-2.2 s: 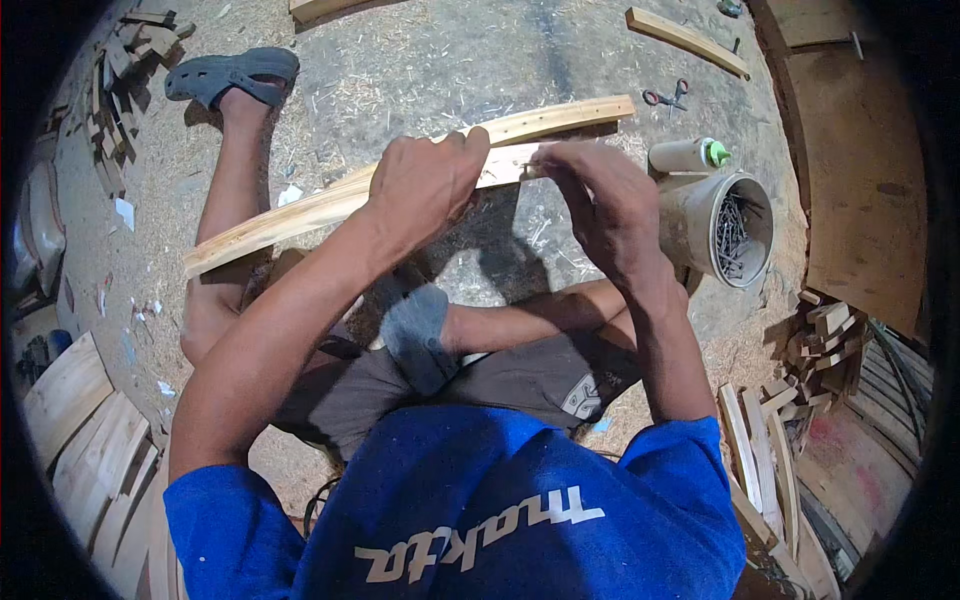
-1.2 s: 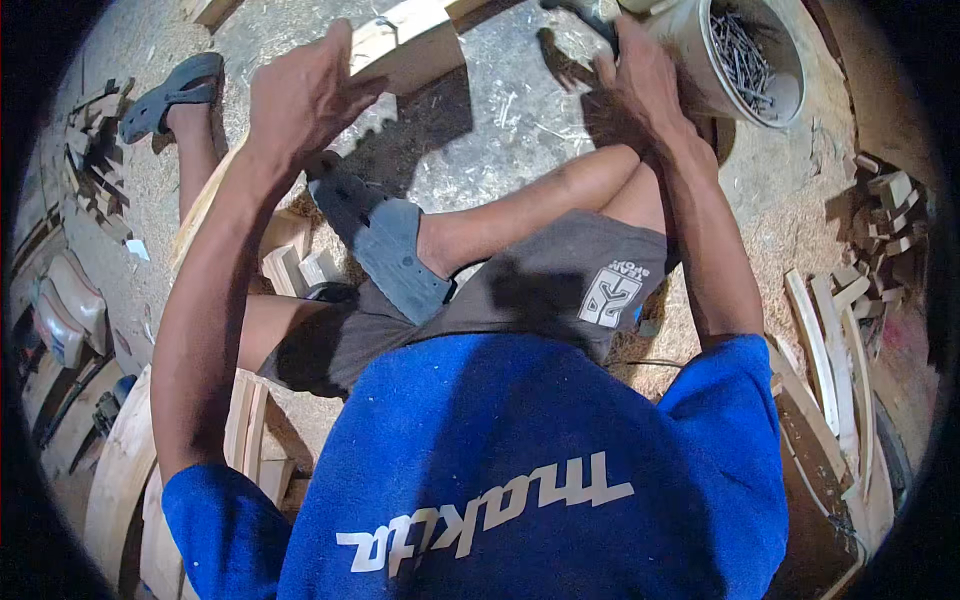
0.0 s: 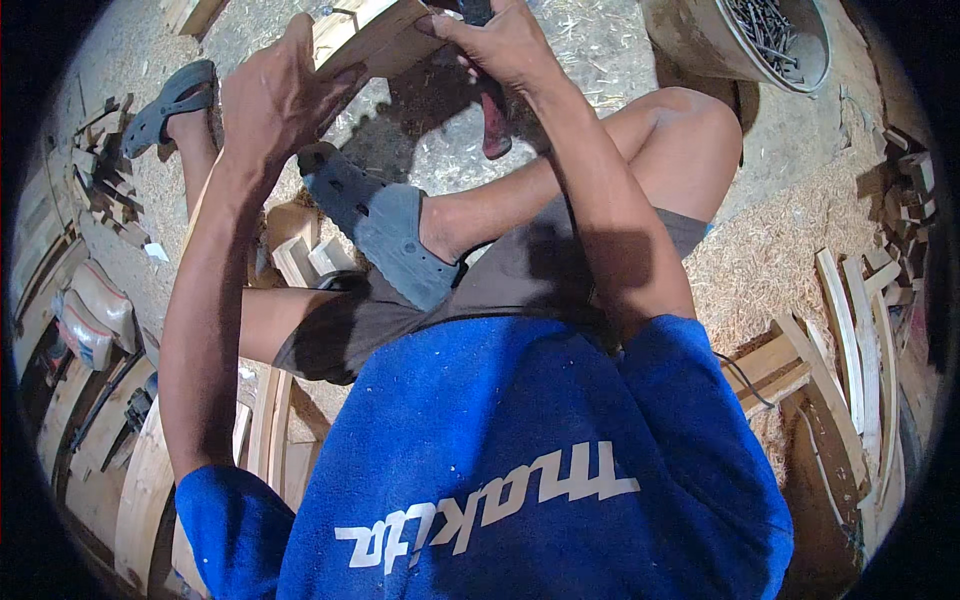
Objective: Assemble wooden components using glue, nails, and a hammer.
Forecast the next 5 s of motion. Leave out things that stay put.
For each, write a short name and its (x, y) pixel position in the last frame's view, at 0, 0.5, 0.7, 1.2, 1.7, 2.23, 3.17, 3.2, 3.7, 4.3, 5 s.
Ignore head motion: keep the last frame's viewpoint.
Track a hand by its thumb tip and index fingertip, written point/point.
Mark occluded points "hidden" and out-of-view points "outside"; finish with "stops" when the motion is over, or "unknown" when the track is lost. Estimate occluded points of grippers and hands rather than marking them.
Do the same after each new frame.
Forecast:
curved wooden beam with short end board: (293, 82) (285, 100) (279, 128) (276, 131) (281, 132) (285, 131) (279, 132) (276, 133) (280, 129) (278, 136) (286, 151)
claw hammer with red and black handle: (483, 63) (526, 35) outside hidden hidden hidden (382, 64) (448, 29) (545, 13) outside outside
steel nail: (348, 18) (374, 17) (396, 11) (408, 6) (413, 5) (417, 3) hidden hidden hidden hidden hidden
left hand: (344, 72)/(308, 36) (359, 68)/(320, 38) (365, 65)/(325, 35) (360, 55)/(335, 30) (365, 55)/(343, 30) (377, 60)/(345, 26) (366, 48)/(348, 31) (363, 46)/(344, 29) (382, 55)/(356, 28) (368, 74)/(330, 54) (363, 81)/(350, 76)
right hand: (430, 21)/(442, 19) outside outside unknown

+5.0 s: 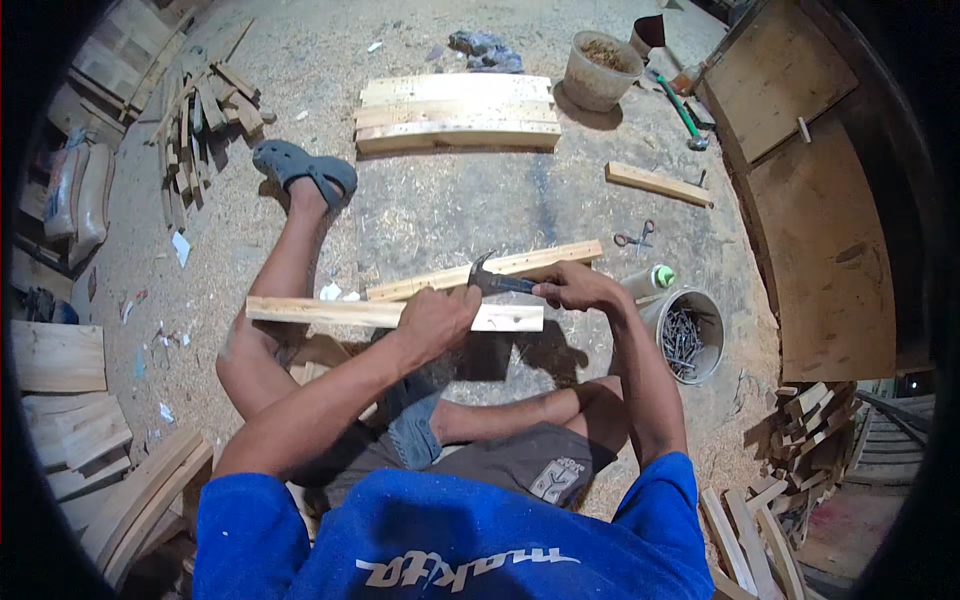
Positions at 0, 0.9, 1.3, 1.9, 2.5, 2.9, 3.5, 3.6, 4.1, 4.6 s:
claw hammer with red and black handle: (533, 286) (586, 349) (570, 361) (570, 361) (570, 361) (570, 361) (570, 361) (570, 361) (576, 358) (707, 435)
steel nail: hidden hidden hidden hidden (615, 305) (501, 301) (497, 303) (497, 303) (502, 290) (503, 294)
left hand: (464, 312)/(461, 304) (458, 306)/(456, 296) (454, 312)/(450, 293) (459, 321)/(453, 293) (465, 319)/(459, 294) (470, 301)/(466, 293) (469, 302)/(467, 291) (469, 301)/(467, 288) (463, 310)/(457, 285) (466, 316)/(457, 291)
right hand: (535, 291)/(532, 295) (578, 337)/(579, 331) (652, 345)/(660, 337) (695, 325)/(696, 321) (604, 317)/(617, 274) (508, 309)/(508, 279) (508, 309)/(494, 284) (508, 310)/(495, 280) (563, 363)/(577, 352) (623, 437)/(662, 388)

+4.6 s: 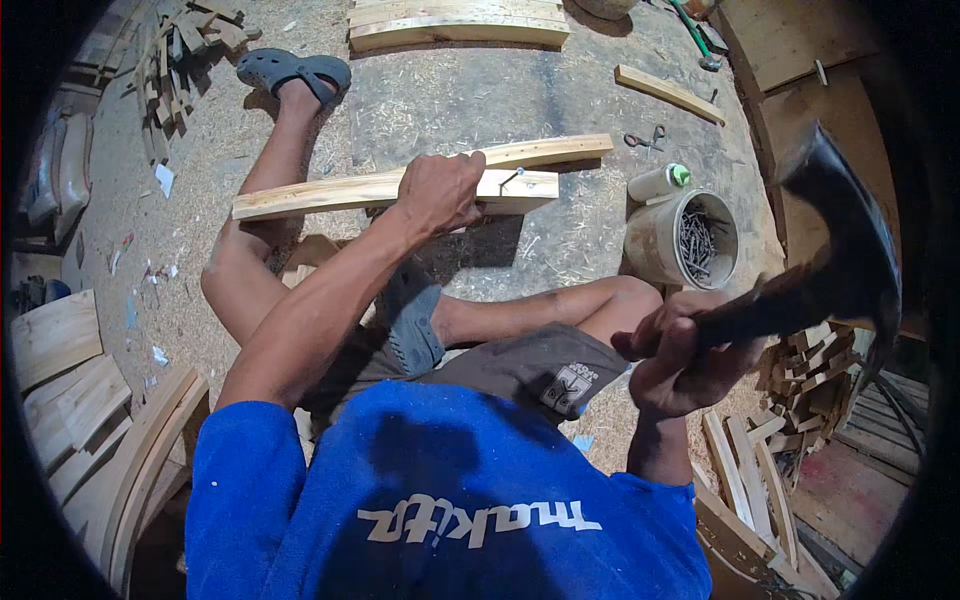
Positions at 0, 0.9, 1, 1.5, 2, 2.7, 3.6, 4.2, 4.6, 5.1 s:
curved wooden beam with short end board: (393, 187) (392, 188) (391, 188) (392, 187) (392, 189) (396, 188) (431, 110) stops
claw hammer with red and black handle: (758, 315) (786, 255) (786, 336) (630, 243) (636, 244) (648, 243) (579, 149) (548, 93) (557, 82) (603, 139)
left hand: (471, 202)/(462, 175) (472, 198)/(468, 174) (473, 197)/(470, 176) (478, 201)/(473, 175) (473, 192)/(471, 174) (478, 195)/(475, 171) (484, 105)/(467, 67) (483, 99)/(469, 71) (484, 99)/(469, 72) (480, 95)/(495, 72)
right hand: (662, 317)/(703, 261) (689, 313)/(723, 236) (641, 314)/(659, 240) (610, 291)/(612, 238) (609, 284)/(619, 228) (624, 273)/(640, 237) (579, 171)/(591, 137) (547, 118)/(549, 80) (549, 116)/(552, 80) (595, 167)/(610, 145)

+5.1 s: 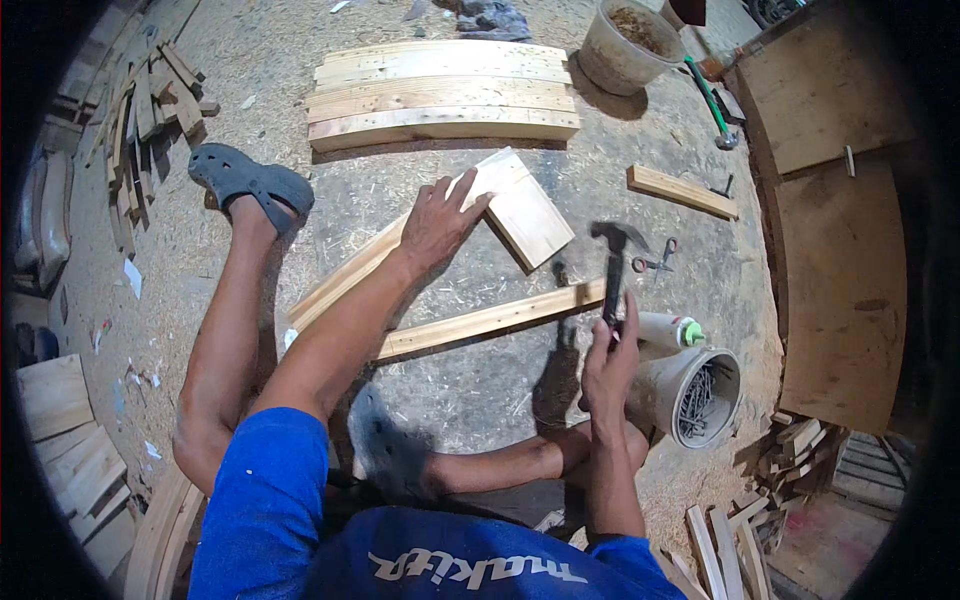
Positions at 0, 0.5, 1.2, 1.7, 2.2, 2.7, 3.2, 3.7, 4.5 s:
curved wooden beam with short end board: (405, 237) (409, 235) (399, 242) (361, 207) (387, 584) outside outside (300, 530) (422, 417)
claw hammer with red and black handle: (612, 297) (587, 285) (536, 242) (594, 375) (569, 357) stops
left hand: (468, 216)/(487, 187) (459, 223)/(445, 176) (461, 231)/(446, 183) (421, 200)/(405, 126) (457, 457)/(314, 463) (496, 545)/(420, 445) (465, 585)/(377, 487) (288, 397)/(242, 345) (302, 385)/(309, 366)
right hand: (599, 327)/(619, 295) (590, 318)/(613, 269) (550, 275)/(546, 229) (577, 391)/(612, 373) (701, 460)/(725, 347) (652, 485)/(704, 404) (618, 530)/(694, 423) (416, 476)/(433, 417) (510, 360)/(500, 341)

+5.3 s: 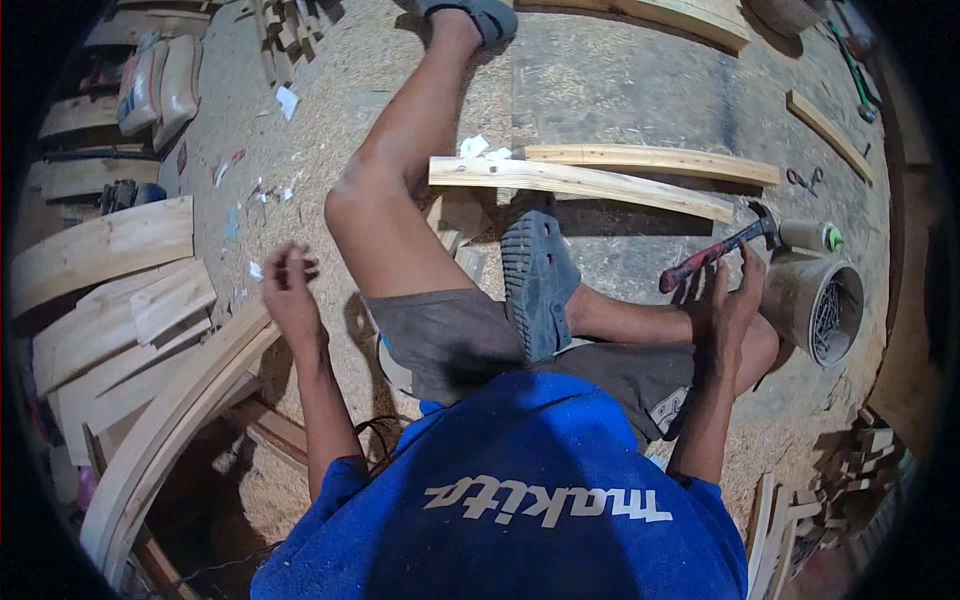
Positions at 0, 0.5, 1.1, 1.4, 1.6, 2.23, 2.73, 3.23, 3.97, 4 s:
white glue bottle with green cap: (810, 235) (810, 235) (817, 234) (818, 184) (844, 204) (831, 230) (817, 299) (776, 272) (824, 193) (825, 195)
short wooden block: hidden hidden (435, 187) (553, 198) (564, 201) (523, 218) (603, 240) (613, 247) (558, 216) (564, 216)
left hand: (307, 252)/(305, 244) (393, 292)/(378, 271) (473, 238)/(452, 176) (549, 245)/(530, 181) (556, 255)/(537, 188) (488, 201)/(559, 200) (622, 291)/(596, 216) (635, 292)/(620, 221) (585, 239)/(572, 199) (589, 237)/(577, 198)
right hand: (722, 261)/(743, 236) (709, 252)/(725, 224) (805, 223)/(809, 218) (819, 222)/(828, 205) (843, 218)/(827, 193) (877, 244)/(841, 162) (863, 353)/(832, 170) (827, 214)/(777, 174) (815, 210)/(821, 189) (823, 223)/(829, 196)

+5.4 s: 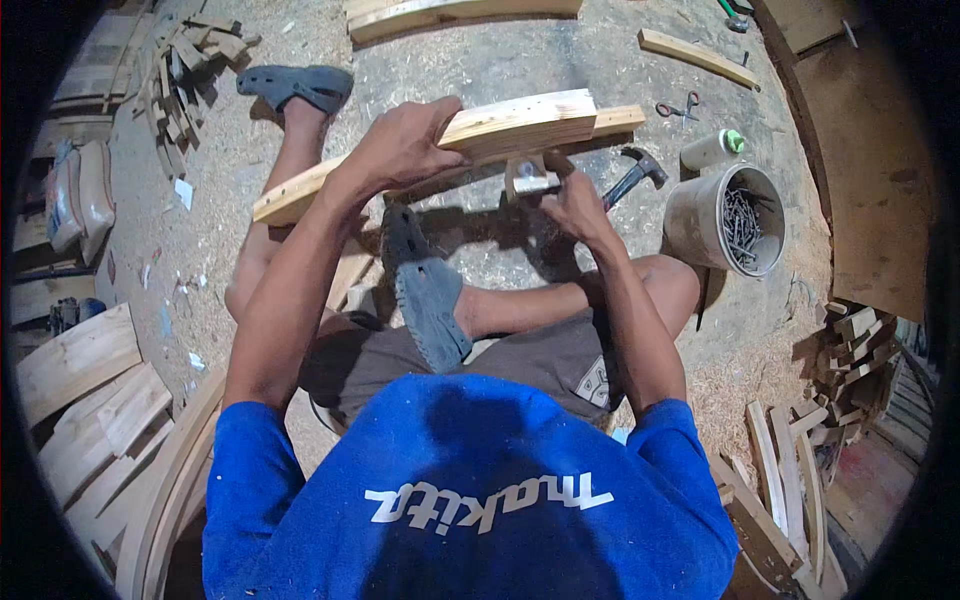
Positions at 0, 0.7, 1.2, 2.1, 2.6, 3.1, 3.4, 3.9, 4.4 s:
curved wooden beam with short end board: (420, 147) (455, 182) (466, 185) (474, 193) (480, 194) (481, 187) (480, 186) (480, 185) (477, 176)
short wooden block: (528, 180) (523, 188) (525, 191) (526, 198) (527, 193) (527, 191) (527, 191) (525, 194) (523, 199)
left hand: (461, 159)/(449, 123) (483, 177)/(476, 138) (495, 183)/(491, 144) (507, 191)/(499, 154) (502, 183)/(499, 151) (501, 181)/(493, 146) (498, 179)/(499, 146) (495, 181)/(490, 148) (489, 186)/(496, 146)
right hand: (536, 200)/(541, 159) (528, 194)/(528, 157) (531, 199)/(528, 169) (536, 202)/(527, 174) (525, 194)/(528, 164) (533, 199)/(535, 162) (533, 201)/(537, 163) (536, 204)/(537, 166) (541, 207)/(540, 176)

